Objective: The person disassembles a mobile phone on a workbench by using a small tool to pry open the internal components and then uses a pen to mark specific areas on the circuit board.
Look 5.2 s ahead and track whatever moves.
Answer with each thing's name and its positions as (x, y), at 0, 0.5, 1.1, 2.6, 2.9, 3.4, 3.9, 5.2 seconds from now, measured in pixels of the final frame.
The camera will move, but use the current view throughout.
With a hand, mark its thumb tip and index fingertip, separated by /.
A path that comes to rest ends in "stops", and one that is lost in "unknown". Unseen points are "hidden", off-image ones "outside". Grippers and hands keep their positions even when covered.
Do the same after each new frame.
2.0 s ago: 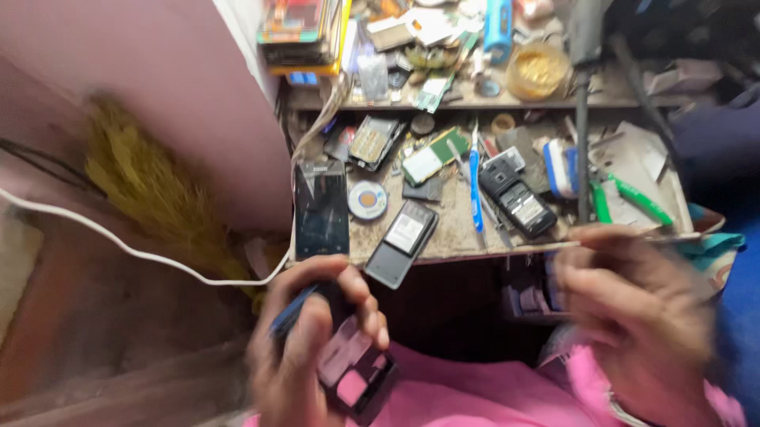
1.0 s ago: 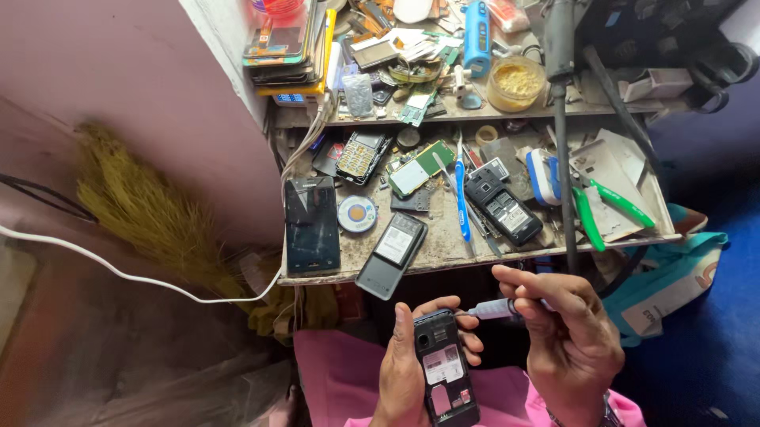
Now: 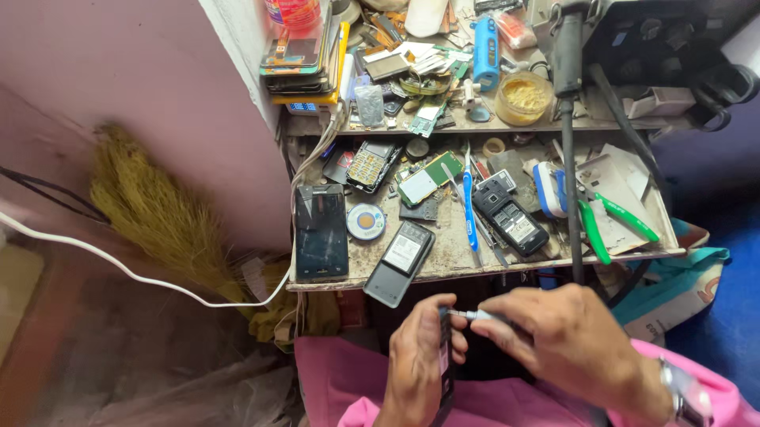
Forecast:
black phone with open back and pink slots: (445, 362) (444, 308) hidden (443, 309) (445, 310) (443, 301) (446, 303) (447, 290)
small grey screwdriver: (481, 317) (478, 274) (468, 254) (488, 250) (485, 253) (476, 255) (474, 251) (468, 243)
left hand: (426, 310)/(454, 299) (429, 264)/(455, 260) (441, 246)/(461, 250) (400, 248)/(450, 246) (400, 247)/(450, 244) (414, 242)/(450, 243) (416, 242)/(451, 245) (425, 226)/(455, 235)
right hand: (482, 330)/(487, 312) (472, 289)/(480, 282) (470, 264)/(494, 253) (473, 265)/(478, 240) (471, 269)/(473, 242) (482, 268)/(500, 249) (463, 270)/(495, 252) (470, 256)/(497, 249)

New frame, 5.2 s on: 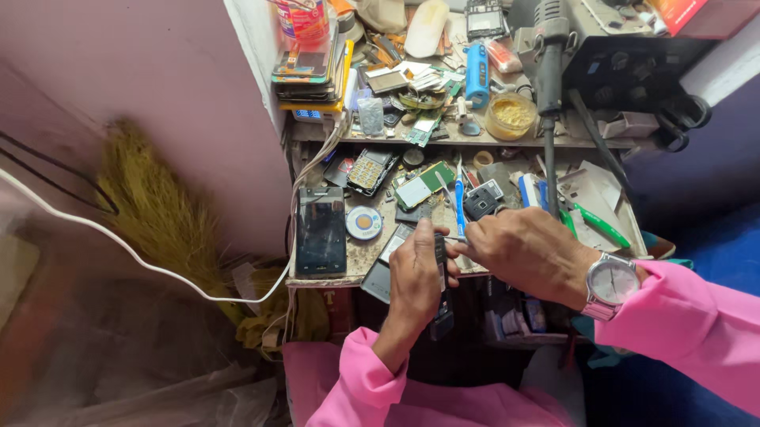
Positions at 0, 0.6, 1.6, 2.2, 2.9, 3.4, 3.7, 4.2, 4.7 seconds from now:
black phone with open back and pink slots: (441, 285) (423, 300) (430, 313) (429, 301) (427, 282) (433, 275) stops
small grey screwdriver: (461, 241) (481, 237) (479, 260) (477, 264) (471, 256) (470, 246) (458, 243) stops
left hand: (421, 224)/(448, 235) (398, 244)/(423, 238) (399, 268)/(437, 254) (418, 275)/(435, 250) (419, 262)/(431, 244) (425, 247)/(439, 232) (424, 244)/(439, 230) (419, 241)/(438, 230) (414, 240)/(431, 229)
right hand: (462, 252)/(487, 246) (473, 252)/(474, 231) (473, 269)/(472, 250) (472, 277)/(472, 260) (462, 273)/(486, 265) (461, 261)/(489, 252) (458, 254)/(481, 247) (453, 251)/(481, 244) (445, 246)/(484, 248)

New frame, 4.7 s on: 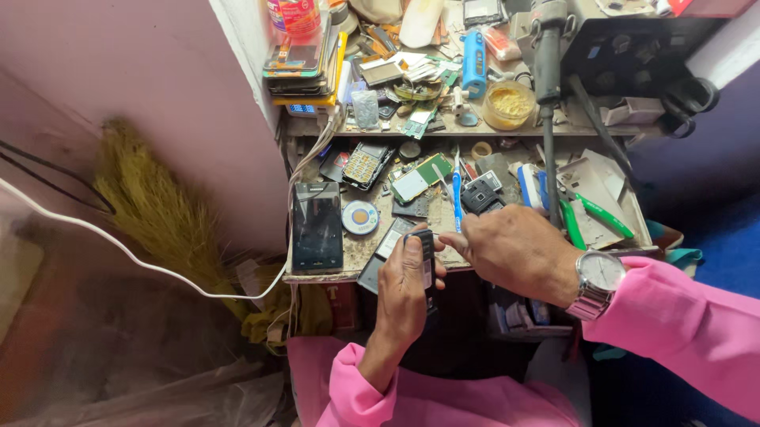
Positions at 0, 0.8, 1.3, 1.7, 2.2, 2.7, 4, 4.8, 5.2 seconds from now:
small grey screwdriver: (451, 236) (459, 234) (457, 232) (457, 231) (457, 230) (461, 227) (461, 221) (450, 220) (450, 223)
left hand: (410, 238)/(429, 225) (412, 238)/(431, 225) (407, 234)/(426, 222) (414, 238)/(434, 227) (408, 234)/(428, 222) (409, 232)/(430, 220) (399, 232)/(418, 215) stops
right hand: (443, 243)/(484, 245) (444, 247)/(473, 230) (440, 244)/(474, 229) (442, 240)/(479, 235) (440, 241)/(473, 230) (442, 239)/(478, 228) (451, 230)/(460, 214) (439, 232)/(480, 229) (435, 236)/(471, 221)

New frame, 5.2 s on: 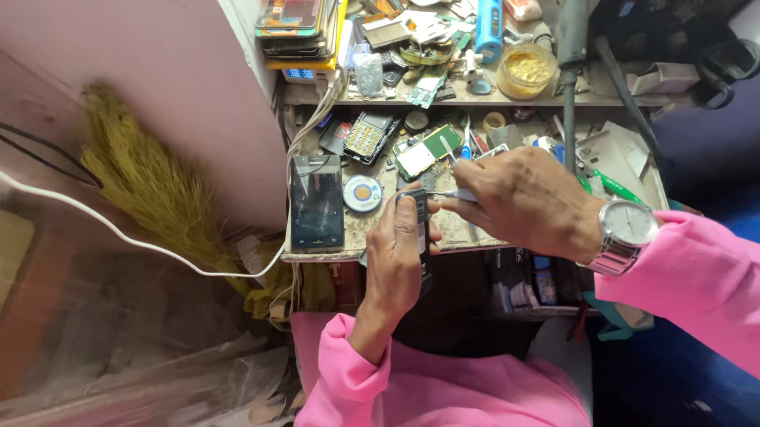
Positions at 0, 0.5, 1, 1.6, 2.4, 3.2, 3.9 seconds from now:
black phone with open back and pink slots: (422, 238) (420, 235) (417, 232) (411, 234) (412, 237) (366, 267) (407, 215)
small grey screwdriver: (458, 195) (462, 186) (461, 189) (443, 192) (457, 193) hidden hidden
grey phone with white battery label: hidden hidden hidden hidden hidden (387, 238) (432, 213)
blue-handled tweezers: (467, 152) (467, 152) (467, 152) (467, 152) (467, 152) (467, 152) (470, 188)
left hand: (403, 197)/(423, 183) (401, 196)/(420, 181) (401, 197)/(415, 179) (392, 201)/(412, 185) (394, 203)/(412, 186) (391, 282)/(349, 227) (402, 239)/(396, 180)
right hand: (442, 208)/(481, 193) (439, 201)/(480, 188) (439, 195)/(467, 182) (437, 200)/(446, 186) (439, 200)/(450, 186) (408, 250)/(409, 247) (486, 206)/(479, 182)

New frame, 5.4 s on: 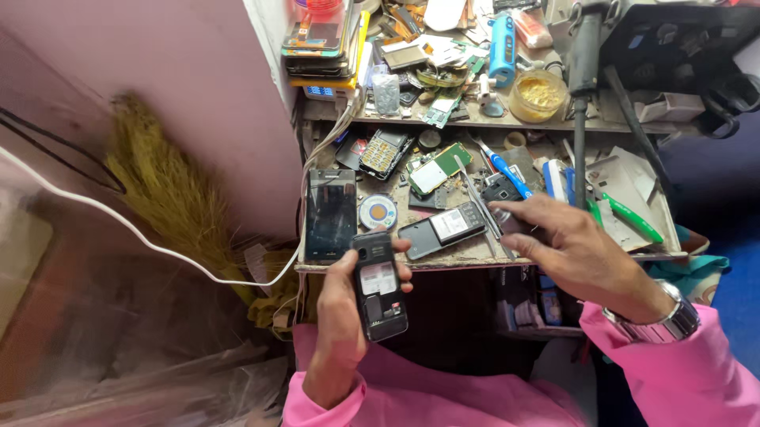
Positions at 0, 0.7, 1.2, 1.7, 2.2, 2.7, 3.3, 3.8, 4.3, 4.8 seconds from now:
black phone with open back and pink slots: (379, 286) (402, 293) (405, 293) (404, 259) (408, 241) (402, 234) (403, 230) (403, 227) (399, 223) (399, 222)
small grey screwdriver: (505, 218) (439, 254) (436, 262) (431, 254) (443, 237) (444, 234) (431, 228) (442, 225) (442, 221) (432, 215)
left hand: (347, 252)/(383, 229) (380, 263)/(397, 228) (388, 265)/(397, 229) (405, 263)/(404, 220) (409, 248)/(406, 209) (407, 241)/(403, 204) (404, 237)/(403, 201) (407, 232)/(404, 195) (396, 230)/(394, 188) (399, 228)/(397, 186)
right hand: (505, 241)/(495, 206) (429, 268)/(424, 243) (440, 280)/(418, 249) (441, 262)/(447, 266) (438, 256)/(440, 234) (433, 244)/(452, 234) (425, 243)/(452, 234) (424, 237)/(462, 229) (437, 229)/(441, 216) (433, 225)/(445, 230)

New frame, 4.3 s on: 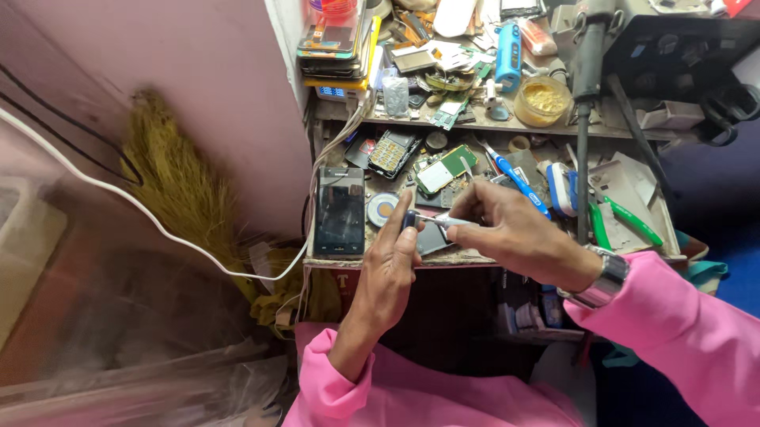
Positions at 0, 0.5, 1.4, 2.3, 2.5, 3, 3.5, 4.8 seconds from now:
small grey screwdriver: (451, 222) (442, 216) (433, 217) (448, 216) (434, 212) (436, 213) stops
right hand: (447, 230)/(451, 218) (443, 225)/(454, 231) (432, 233)/(456, 225) (430, 230)/(453, 219) (435, 218)/(454, 226) (439, 207)/(443, 227) (445, 211)/(449, 237) (454, 206)/(446, 234)

